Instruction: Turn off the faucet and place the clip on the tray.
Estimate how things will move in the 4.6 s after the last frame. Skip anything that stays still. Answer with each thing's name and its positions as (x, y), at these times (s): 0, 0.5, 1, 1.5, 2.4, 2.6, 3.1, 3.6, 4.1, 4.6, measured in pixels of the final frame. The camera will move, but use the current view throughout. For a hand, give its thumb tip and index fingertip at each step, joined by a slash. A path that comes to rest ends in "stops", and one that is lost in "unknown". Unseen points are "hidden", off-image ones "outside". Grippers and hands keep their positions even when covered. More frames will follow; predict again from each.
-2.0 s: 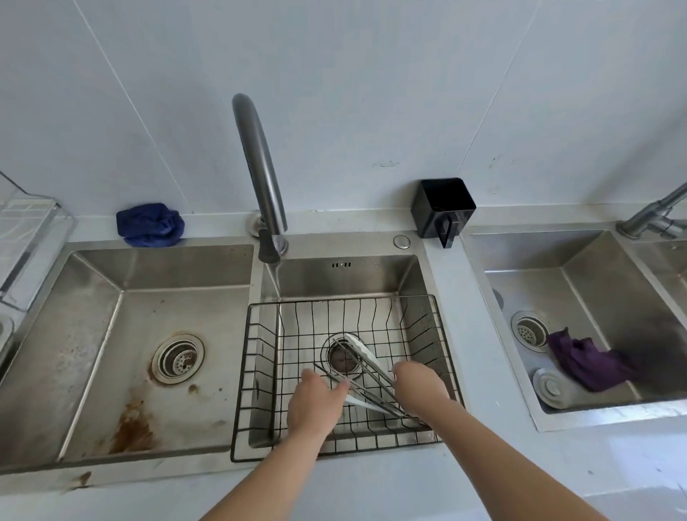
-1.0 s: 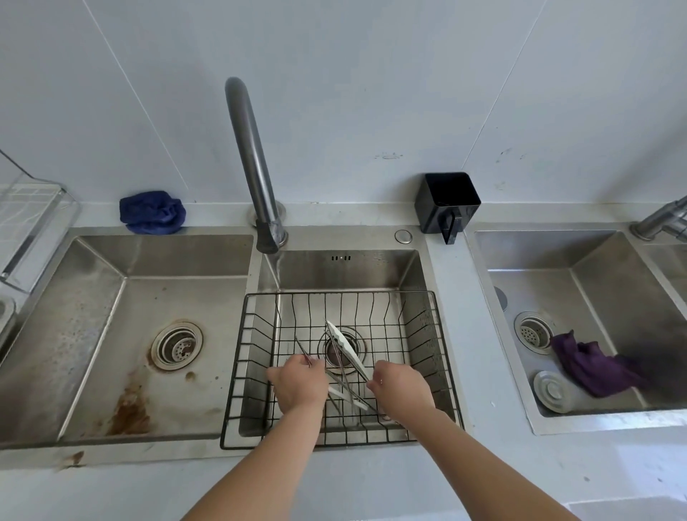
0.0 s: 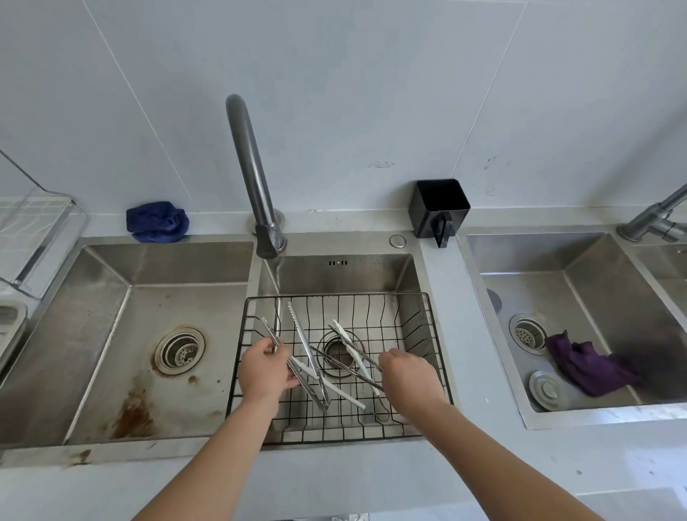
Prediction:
thin metal tongs: (304, 365) (238, 380) (11, 478) outside outside outside outside outside stops
thin metal tongs: (360, 365) (316, 345) (144, 373) outside outside outside outside outside stops
left hand: (284, 349)/(285, 342) (214, 353)/(214, 347) (9, 433)/(8, 431) outside outside outside outside outside outside (56, 441)/(72, 387)
right hand: (398, 375)/(388, 375) (350, 346)/(348, 351) (185, 370)/(188, 372) outside outside outside outside outside outside (129, 428)/(144, 406)

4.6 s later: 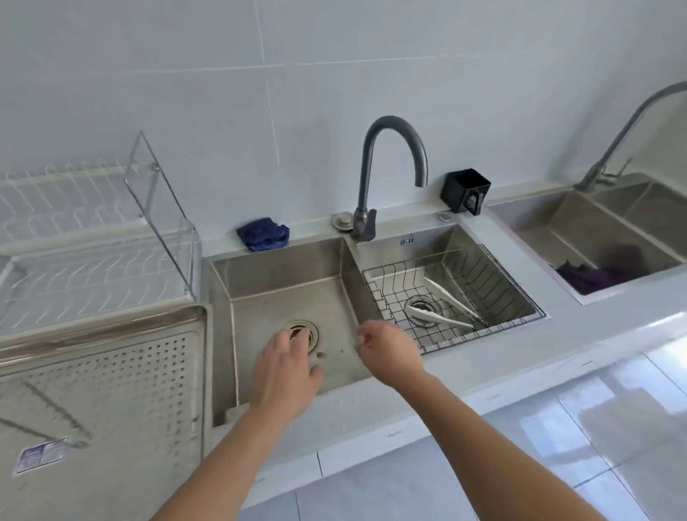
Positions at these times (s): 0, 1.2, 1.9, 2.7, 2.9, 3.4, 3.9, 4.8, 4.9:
white-tipped tongs: (447, 308) (435, 312) (441, 292) (365, 300) (319, 317) (196, 393) (106, 393) stops
left hand: (314, 362)/(304, 330) (415, 326)/(395, 306) (414, 321)/(392, 299) (321, 350)/(282, 337) (270, 388)/(223, 376) outside outside outside outside
right hand: (360, 342)/(357, 332) (444, 329)/(450, 290) (455, 305)/(454, 274) (385, 318)/(376, 284) (340, 337)/(333, 299) (202, 432)/(213, 370) (104, 425)/(126, 368) (91, 423)/(140, 362) (96, 421)/(138, 369)

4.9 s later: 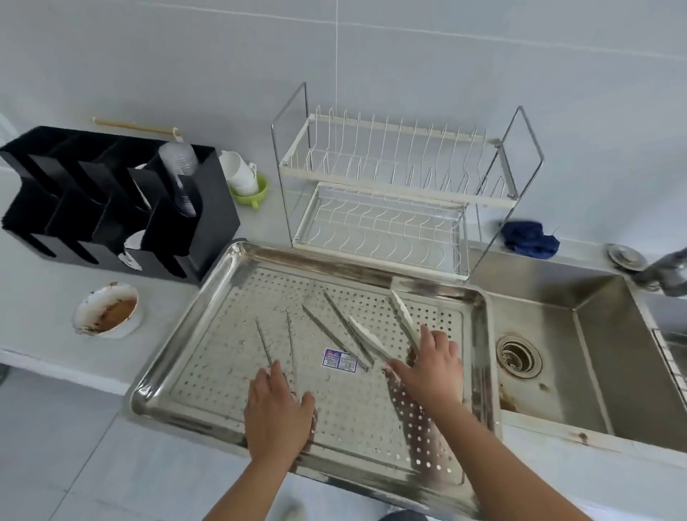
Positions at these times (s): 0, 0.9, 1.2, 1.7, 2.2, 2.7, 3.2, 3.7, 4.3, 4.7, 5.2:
thin metal tongs: (279, 357) (271, 346) (268, 342) (273, 344) (273, 342) (272, 344) stops
thin metal tongs: (340, 333) (323, 343) (317, 343) (310, 351) (307, 349) (310, 351) stops
white-tipped tongs: (392, 335) (398, 343) (398, 343) (398, 343) (398, 343) (398, 343) (389, 337) (382, 343) (368, 356) stops
left hand: (308, 388)/(271, 359) (274, 359)/(255, 321) (271, 353)/(256, 312) (278, 356)/(265, 315) (279, 355)/(263, 315) (282, 353)/(262, 315) (259, 349)/(258, 328) (261, 352)/(260, 327) (259, 350)/(260, 327) (245, 347)/(245, 328) (243, 344)/(244, 330)
right hand: (390, 357)/(423, 327) (314, 367)/(335, 344) (308, 358)/(331, 354) (300, 359)/(326, 355) (297, 359)/(321, 359) (296, 359)/(325, 356) (369, 346)/(393, 336) (363, 362)/(400, 352) (337, 369)/(395, 359) stops

